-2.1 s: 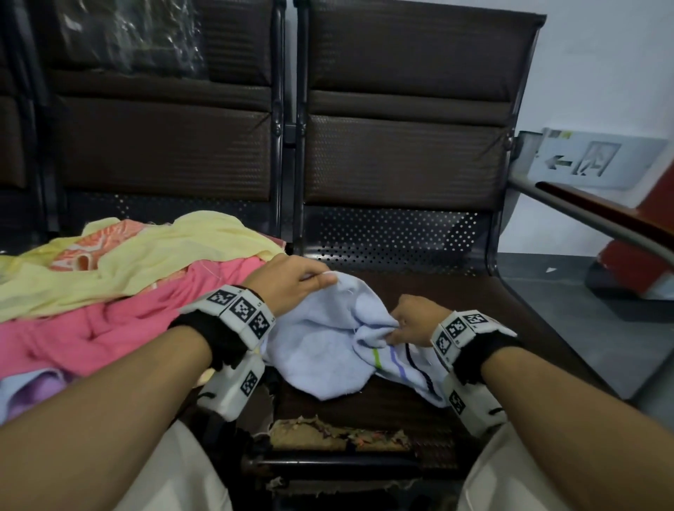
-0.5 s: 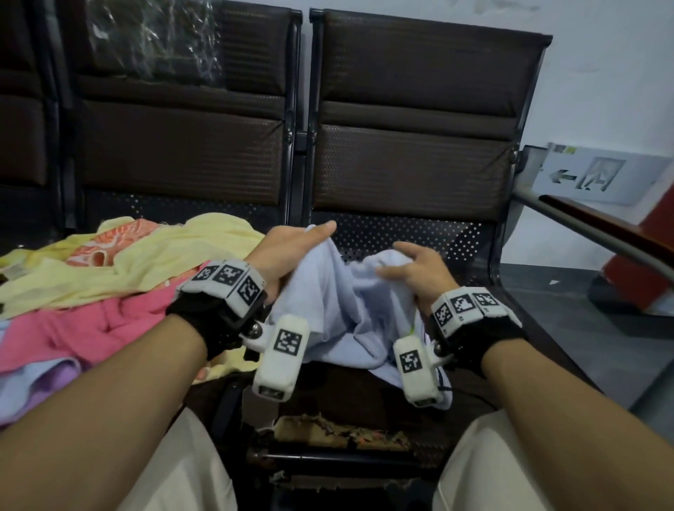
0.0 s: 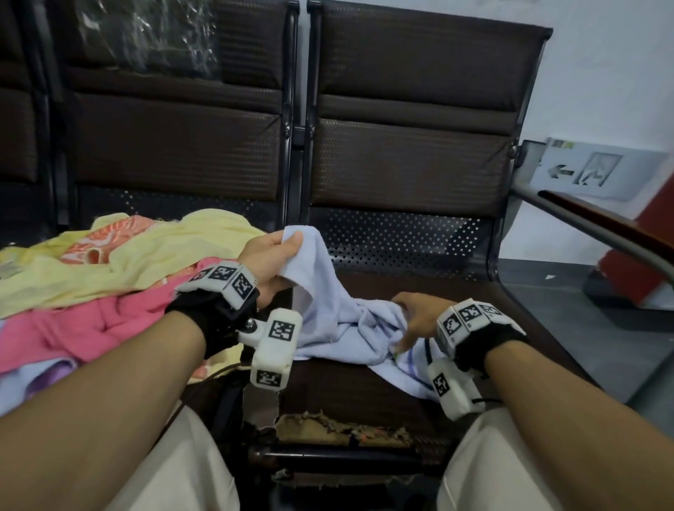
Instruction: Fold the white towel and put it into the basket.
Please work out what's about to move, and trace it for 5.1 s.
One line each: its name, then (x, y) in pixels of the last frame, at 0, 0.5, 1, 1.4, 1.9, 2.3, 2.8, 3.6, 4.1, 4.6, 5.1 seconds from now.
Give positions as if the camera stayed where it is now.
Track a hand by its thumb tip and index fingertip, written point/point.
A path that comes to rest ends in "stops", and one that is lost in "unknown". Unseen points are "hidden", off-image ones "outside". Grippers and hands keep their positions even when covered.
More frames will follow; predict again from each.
white towel with stripes: (348, 321) (357, 310) (359, 312) (362, 317) (352, 302) (345, 306) (346, 314) (345, 318) (320, 312) (334, 333) (353, 306)
left hand: (303, 236)/(306, 238) (328, 237)/(324, 236) (308, 237)/(314, 238) (350, 270)/(352, 275) (309, 237)/(323, 234) (319, 236)/(322, 233) (341, 253)/(339, 253) (334, 250)/(343, 256) (236, 219)/(249, 237) (260, 231)/(258, 251) (280, 223)/(290, 238)
right hand: (395, 351)/(393, 316) (389, 260)/(405, 271) (373, 262)/(382, 277) (362, 275)/(360, 256) (387, 243)/(387, 228) (379, 286)/(366, 259) (358, 255)/(354, 264) (342, 266)/(356, 280) (377, 332)/(419, 333) (433, 330)/(435, 328) (462, 240)/(464, 250)

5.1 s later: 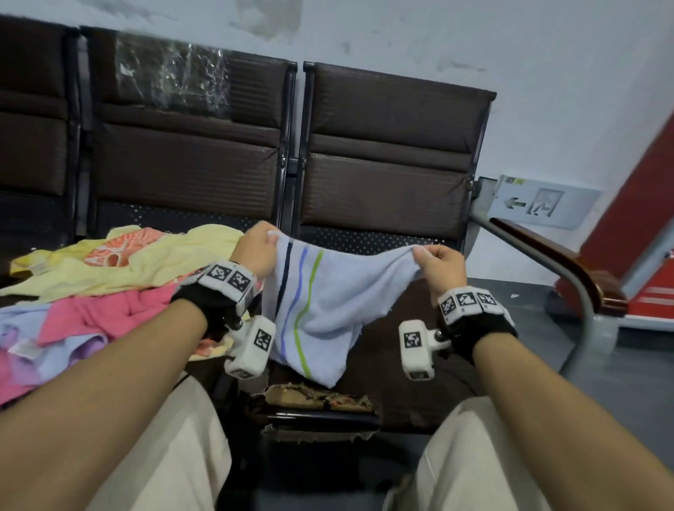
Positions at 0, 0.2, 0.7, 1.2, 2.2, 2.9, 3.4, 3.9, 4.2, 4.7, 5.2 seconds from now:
white towel with stripes: (329, 297) (341, 257) (348, 275) (341, 303) (343, 322) (334, 316) (335, 319) (330, 320) (342, 310) (339, 256) (334, 215)
left hand: (276, 232)/(283, 244) (244, 174)/(251, 179) (249, 190)/(259, 187) (295, 241)/(303, 239) (331, 270)/(339, 272) (315, 256)/(322, 264) (314, 276)/(321, 274) (309, 258)/(309, 269) (341, 263)/(332, 236) (311, 159)/(294, 167) (305, 143)/(315, 145)
right hand: (412, 250)/(413, 257) (437, 203)/(442, 202) (448, 215)/(444, 212) (398, 265)/(387, 256) (334, 280)/(337, 278) (344, 305)/(347, 296) (352, 286)/(350, 281) (346, 301)/(357, 296) (366, 260)/(370, 265) (389, 139)/(384, 144) (388, 161)/(382, 164)

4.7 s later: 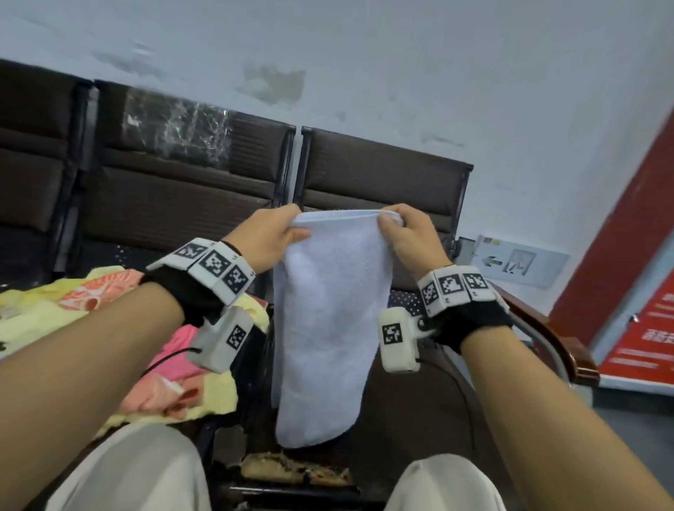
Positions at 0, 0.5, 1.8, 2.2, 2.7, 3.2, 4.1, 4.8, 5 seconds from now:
white towel with stripes: (329, 321) (325, 278) (320, 422) (322, 418) (323, 424) (312, 406) (329, 340) (582, 476) outside
left hand: (307, 229)/(291, 236) (301, 212)/(310, 214) (292, 378)/(296, 364) (311, 407)/(315, 399) (299, 414)/(295, 418) (294, 387)/(286, 391) (348, 355)/(335, 328) (570, 459)/(539, 440) outside
right hand: (379, 215)/(375, 219) (377, 232)/(371, 233) (356, 409)/(363, 389) (354, 457)/(343, 431) (350, 474)/(349, 429) (340, 393)/(353, 393) (340, 324)/(354, 301) (654, 473)/(666, 465) outside

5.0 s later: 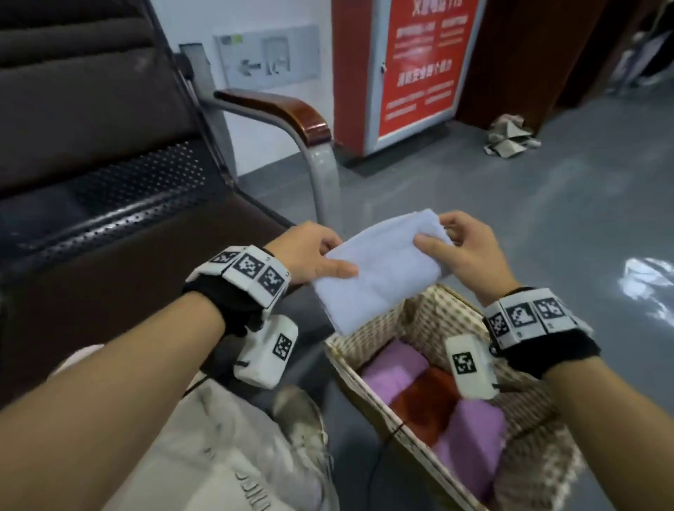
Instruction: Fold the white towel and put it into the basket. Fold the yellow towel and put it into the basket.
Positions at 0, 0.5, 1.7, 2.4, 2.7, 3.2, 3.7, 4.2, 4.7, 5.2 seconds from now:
white towel with stripes: (381, 269) (393, 352) hidden hidden hidden hidden hidden hidden hidden hidden
pale yellow towel: outside outside outside outside outside outside (4, 283) (65, 332) (42, 331) outside
left hand: (361, 275)/(346, 263) (372, 349)/(366, 346) outside outside outside outside outside (9, 339)/outside outside outside
right hand: (416, 240)/(426, 232) (413, 329)/(412, 331) outside outside outside outside outside (72, 316)/(82, 307) (56, 370)/(53, 368) outside

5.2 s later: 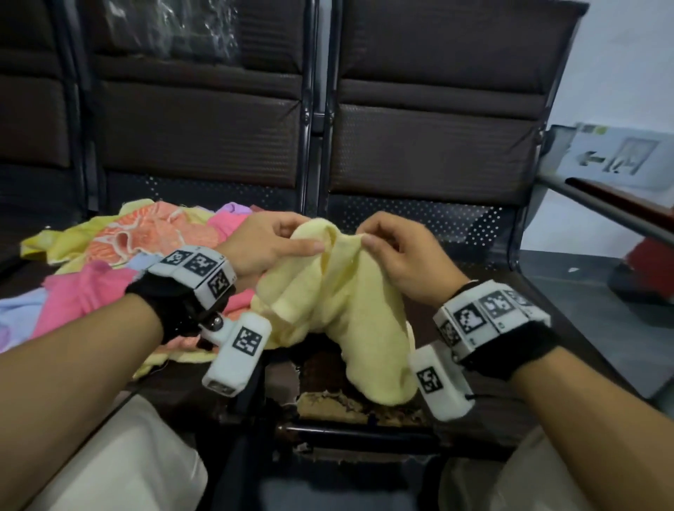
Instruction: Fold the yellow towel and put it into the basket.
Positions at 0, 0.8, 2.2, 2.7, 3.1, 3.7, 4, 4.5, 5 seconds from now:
pale yellow towel: (342, 300) (376, 274) (368, 295) (314, 309) (324, 313) (333, 314) (349, 273) (355, 293) (363, 307)
left hand: (323, 248)/(327, 233) (338, 236)/(337, 235) (346, 229)/(362, 236) (227, 198)/(236, 216) (225, 215)/(229, 229) (239, 215)/(251, 228) (268, 182)/(282, 187) (236, 193)/(249, 199) (326, 218)/(347, 208)
right hand: (362, 236)/(355, 242) (418, 202)/(414, 208) (356, 226)/(361, 238) (381, 330)/(402, 327) (423, 307)/(427, 278) (419, 277)/(424, 282) (466, 182)/(462, 184) (475, 226)/(470, 225) (405, 224)/(385, 219)

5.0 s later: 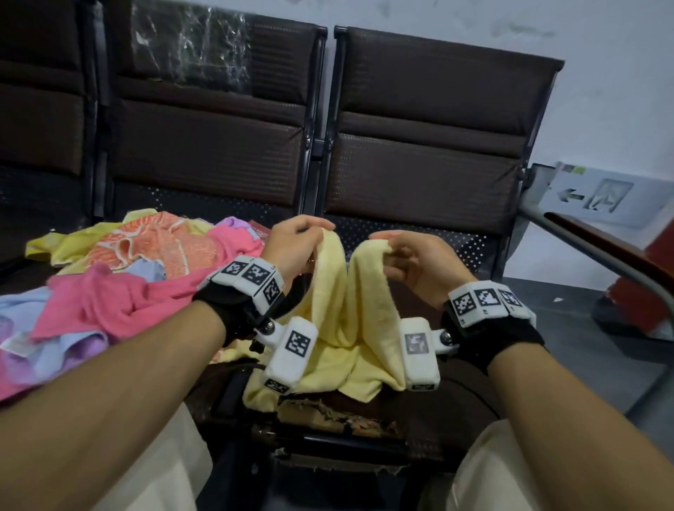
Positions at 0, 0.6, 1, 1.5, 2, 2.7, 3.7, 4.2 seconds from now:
pale yellow towel: (345, 321) (339, 331) (339, 333) (322, 327) (323, 337) (382, 284) (398, 391) (384, 358)
left hand: (316, 236)/(335, 229) (327, 255)/(339, 255) (335, 255)/(348, 260) (279, 233)/(298, 238) (331, 282)/(317, 269) (323, 157)/(319, 152) (357, 363)/(359, 356) (347, 305)/(359, 293)
right hand: (387, 246)/(369, 241) (341, 254)/(349, 261) (332, 261)/(343, 265) (339, 303)/(358, 301) (366, 312)/(380, 300) (451, 136)/(445, 151) (464, 361)/(459, 369) (429, 314)/(429, 316)

